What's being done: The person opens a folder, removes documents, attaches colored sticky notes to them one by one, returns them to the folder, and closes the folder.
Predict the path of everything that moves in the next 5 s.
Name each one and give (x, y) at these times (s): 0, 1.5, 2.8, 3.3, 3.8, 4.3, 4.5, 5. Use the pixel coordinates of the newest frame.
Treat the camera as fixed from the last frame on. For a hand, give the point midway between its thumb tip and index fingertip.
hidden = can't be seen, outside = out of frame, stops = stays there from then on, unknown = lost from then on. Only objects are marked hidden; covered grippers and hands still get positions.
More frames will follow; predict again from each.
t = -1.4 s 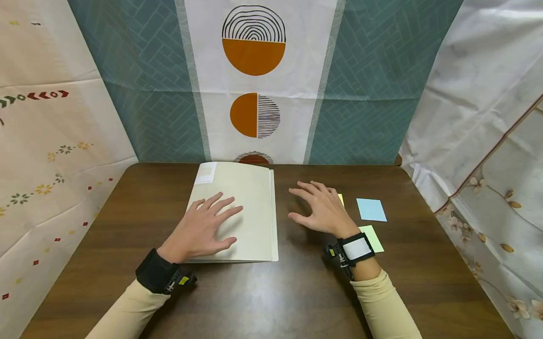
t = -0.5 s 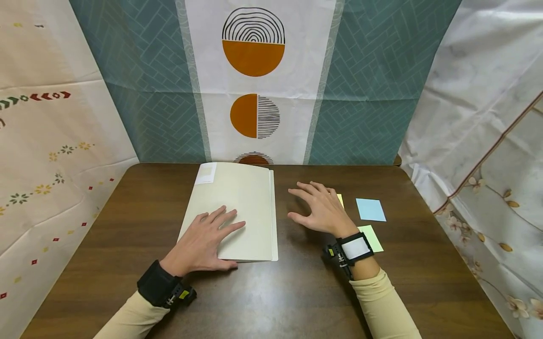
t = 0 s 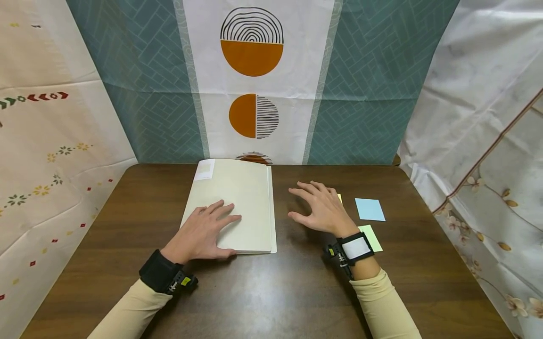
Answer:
cream folder with metal clip: (230, 205) (203, 206) (196, 197) (194, 198) (192, 201) stops
left hand: (234, 234) (167, 210) (133, 195) (99, 201) (119, 210) (165, 232) (170, 235) (185, 233)

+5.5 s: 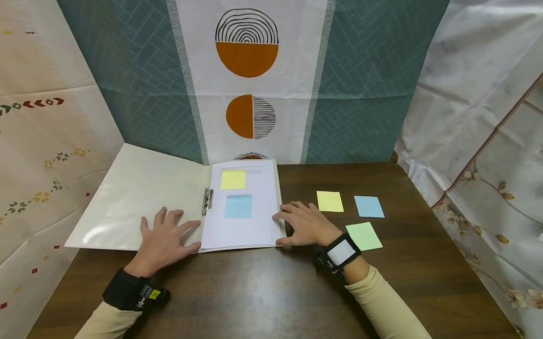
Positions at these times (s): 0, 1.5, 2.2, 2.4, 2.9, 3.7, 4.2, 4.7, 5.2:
cream folder with metal clip: (198, 204) (208, 209) (216, 210) (222, 211) (229, 213) stops
left hand: (195, 234) (207, 242) (215, 243) (220, 244) (228, 247) (231, 247) (233, 251) stops
right hand: (274, 231) (264, 222) (259, 220) (257, 220) (255, 225) (256, 234) (258, 235) (256, 230) (241, 215)

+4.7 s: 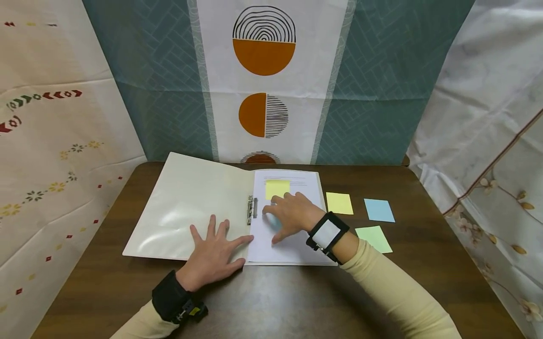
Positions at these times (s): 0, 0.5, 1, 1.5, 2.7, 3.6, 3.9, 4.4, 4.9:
right hand: (265, 229) (251, 213) (243, 218) (245, 220) (245, 220) stops

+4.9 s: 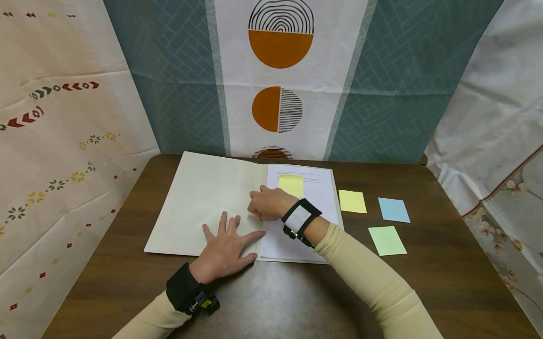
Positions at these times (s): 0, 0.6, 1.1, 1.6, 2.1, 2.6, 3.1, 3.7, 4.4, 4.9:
right hand: (259, 219) (255, 206) (261, 191) (261, 186) (264, 186) (259, 190) (260, 188) (285, 198) (305, 202) (308, 203)

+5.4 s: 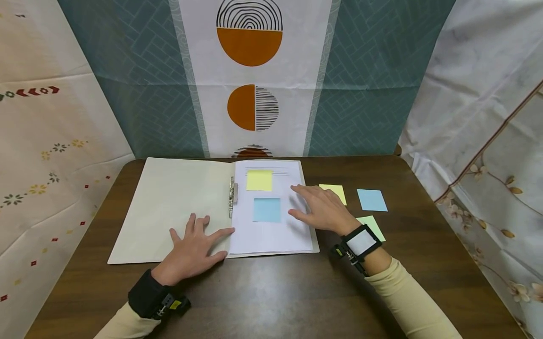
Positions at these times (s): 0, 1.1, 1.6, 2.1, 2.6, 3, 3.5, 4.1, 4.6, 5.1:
cream folder with metal clip: (223, 206) (194, 203) stops
stack of white documents with sticky notes: (269, 204) (269, 204) (269, 204) (269, 204) (269, 204) (236, 198) (236, 197) (236, 197) (239, 196) (262, 200)
left hand: (226, 241) (196, 236) stops
right hand: (289, 199) (285, 199) (280, 193) (284, 185) (278, 185) (272, 185) (268, 186) (259, 195) (263, 195) (284, 199)

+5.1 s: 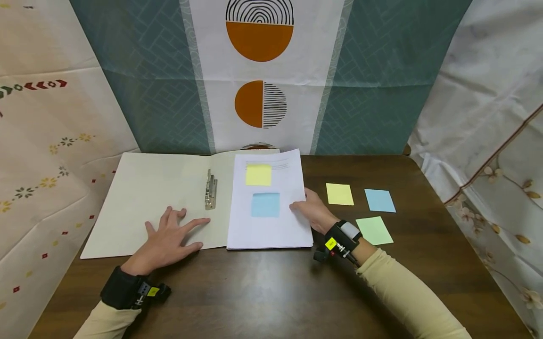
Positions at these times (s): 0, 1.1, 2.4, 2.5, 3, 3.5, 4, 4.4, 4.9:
stack of white documents with sticky notes: (269, 199) (288, 220) (286, 223) stops
left hand: (203, 233) (203, 230) (202, 230) (202, 230) (203, 230) (202, 231) (209, 226) (213, 225) (223, 219)
right hand: (291, 198) (310, 219) (307, 219) (309, 217) (319, 211) (317, 209) (308, 211) (312, 210) (335, 208)

